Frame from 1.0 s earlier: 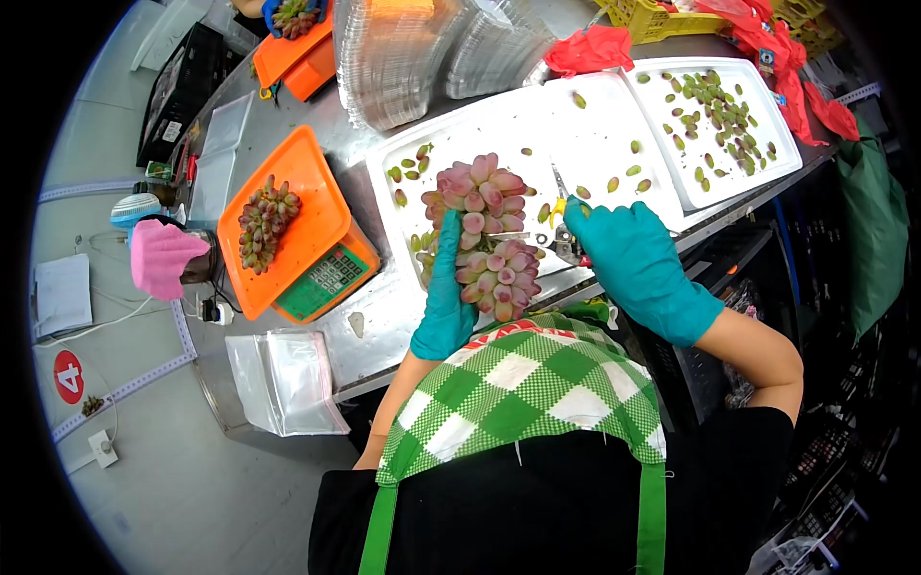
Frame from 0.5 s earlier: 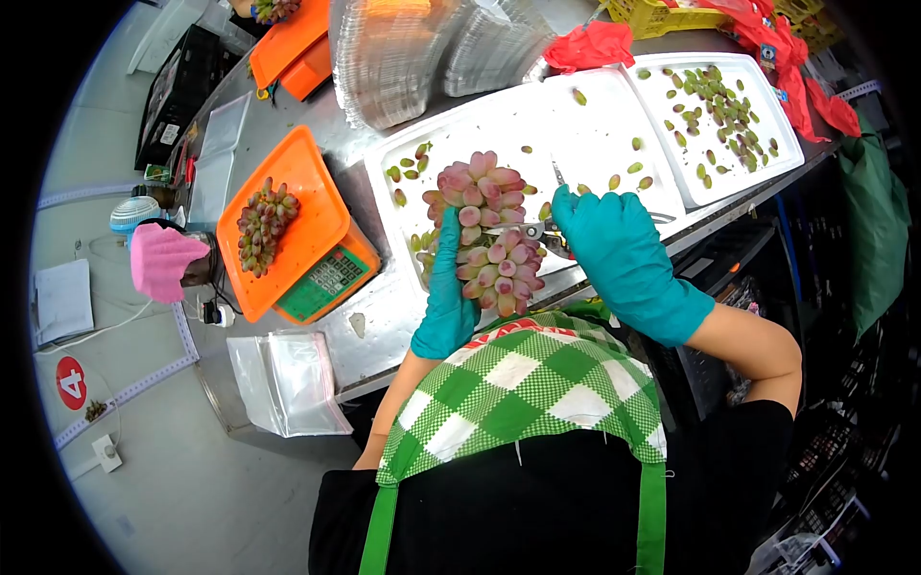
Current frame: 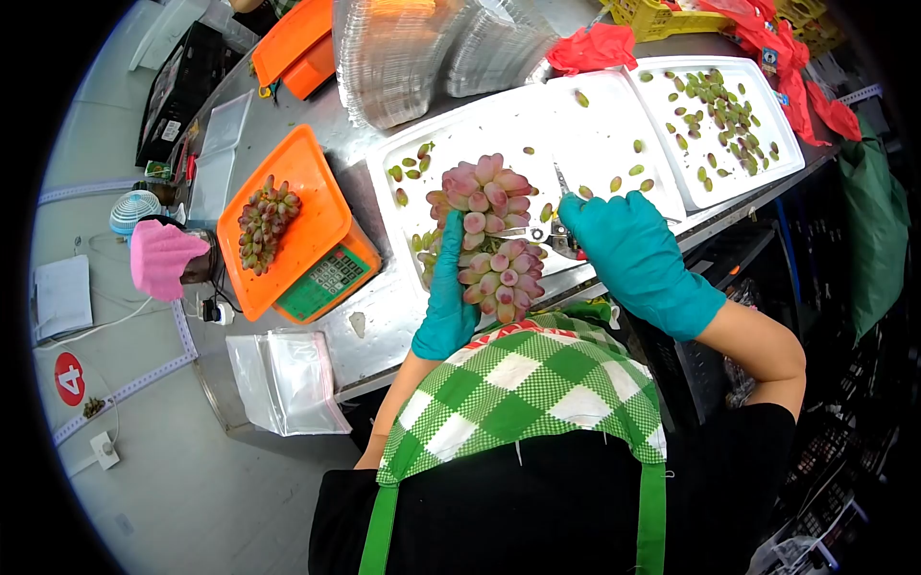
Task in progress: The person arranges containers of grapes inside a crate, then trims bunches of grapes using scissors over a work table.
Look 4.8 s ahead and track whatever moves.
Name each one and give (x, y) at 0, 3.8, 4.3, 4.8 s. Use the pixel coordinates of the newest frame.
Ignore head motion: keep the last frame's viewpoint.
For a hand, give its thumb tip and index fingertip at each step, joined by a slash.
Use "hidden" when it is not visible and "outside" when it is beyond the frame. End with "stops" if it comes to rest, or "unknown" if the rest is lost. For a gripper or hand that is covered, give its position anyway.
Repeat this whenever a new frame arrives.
large bunch of pink grapes: (489, 236) hidden hidden (453, 217)
red-handled pruning scissors: (554, 237) (531, 231) (547, 227) (572, 249)
right hand: (593, 227)/(579, 208) (573, 260)/(573, 233) (594, 245)/(590, 229) (618, 263)/(617, 252)

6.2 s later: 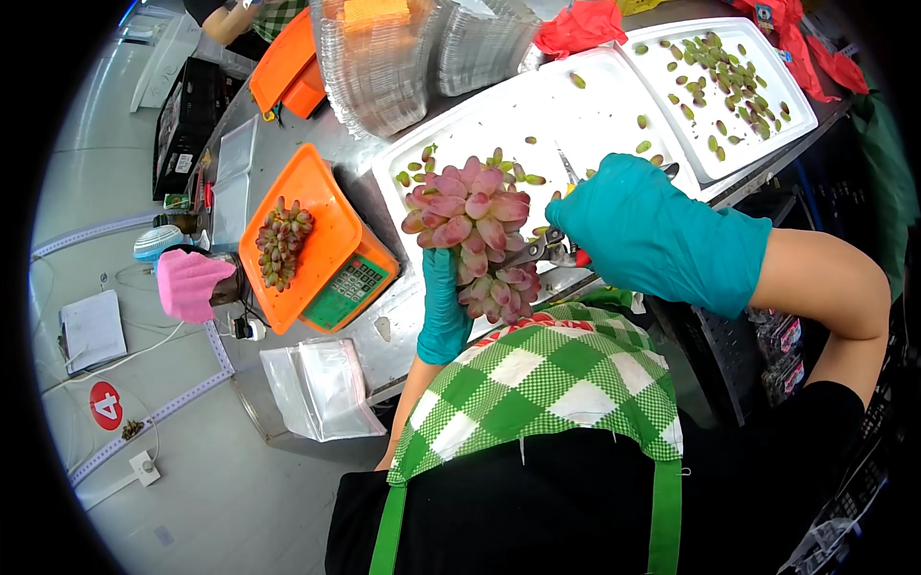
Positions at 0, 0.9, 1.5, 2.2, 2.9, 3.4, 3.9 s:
large bunch of pink grapes: (478, 234) (484, 236) (486, 234) (489, 232) (516, 179) (530, 170) (449, 196)
red-handled pruning scissors: (551, 247) (551, 255) (545, 249) (543, 246) (584, 153) (598, 201) (583, 141)
right hand: (609, 242)/(594, 225) (603, 248)/(602, 239) (601, 244)/(591, 229) (590, 238)/(580, 227) (565, 151)/(545, 144) (585, 142)/(538, 142) (566, 182)/(542, 144)

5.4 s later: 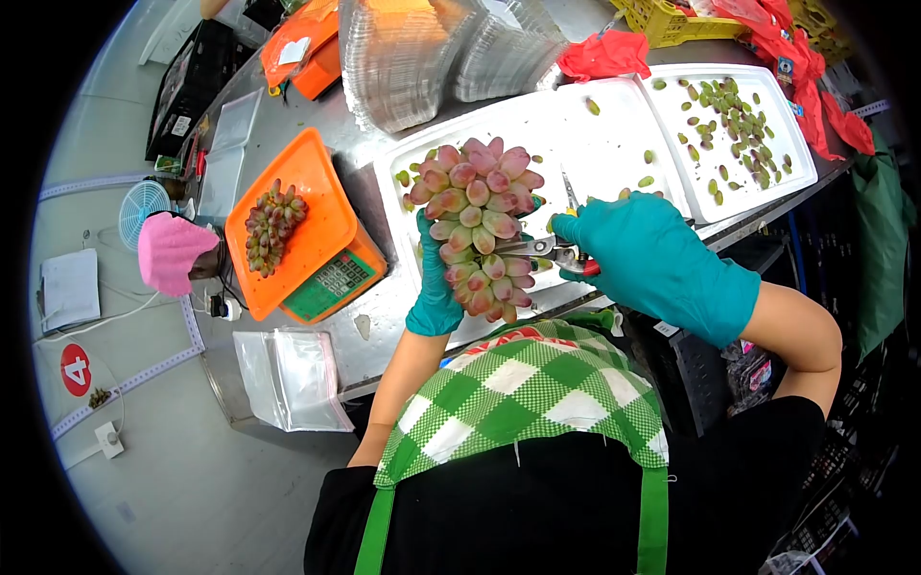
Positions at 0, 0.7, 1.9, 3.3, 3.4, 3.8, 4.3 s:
large bunch of pink grapes: (481, 224) (490, 232) (488, 234) (488, 238) (485, 240) (473, 244) (484, 249)
red-handled pruning scissors: (557, 252) (564, 256) (555, 259) (572, 265) (570, 268) (565, 269) (563, 272)
left hand: (433, 221)/(479, 202) (437, 212)/(493, 193) (462, 226)/(500, 209) (415, 225)/(480, 204) (417, 225)/(481, 204) (418, 221)/(482, 200) (425, 219)/(486, 200)
right hand: (596, 255)/(588, 238) (593, 268)/(589, 249) (563, 291)/(566, 247) (617, 266)/(604, 253) (613, 268)/(603, 255) (606, 275)/(597, 257) (599, 285)/(599, 258)

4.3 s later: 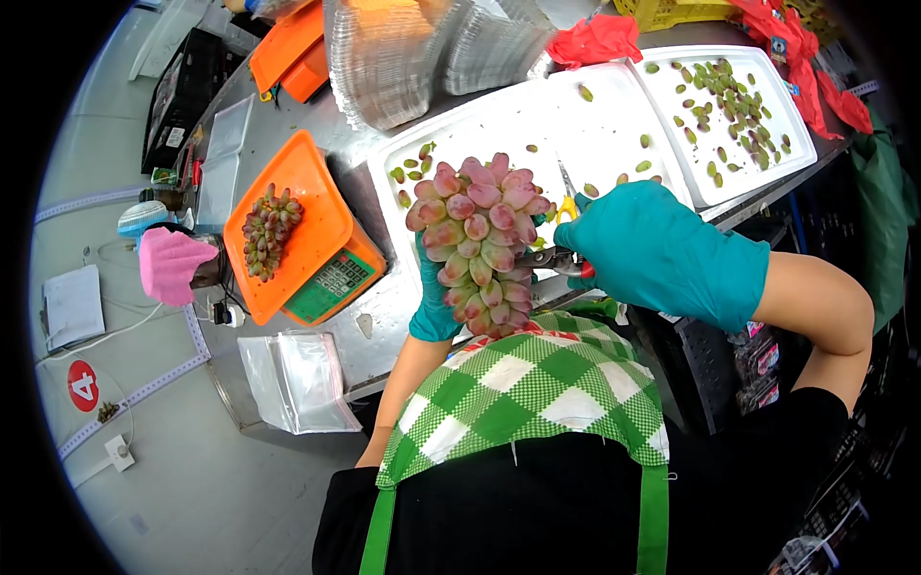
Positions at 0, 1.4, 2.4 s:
large bunch of pink grapes: (479, 241) (473, 220) (451, 202)
red-handled pruning scissors: (558, 260) (589, 253) (609, 206)
left hand: (418, 214)/(479, 191) (417, 222)/(473, 193) (385, 209)/(433, 176)
right hand: (597, 273)/(596, 245) (604, 280)/(608, 242) (527, 230)/(537, 153)

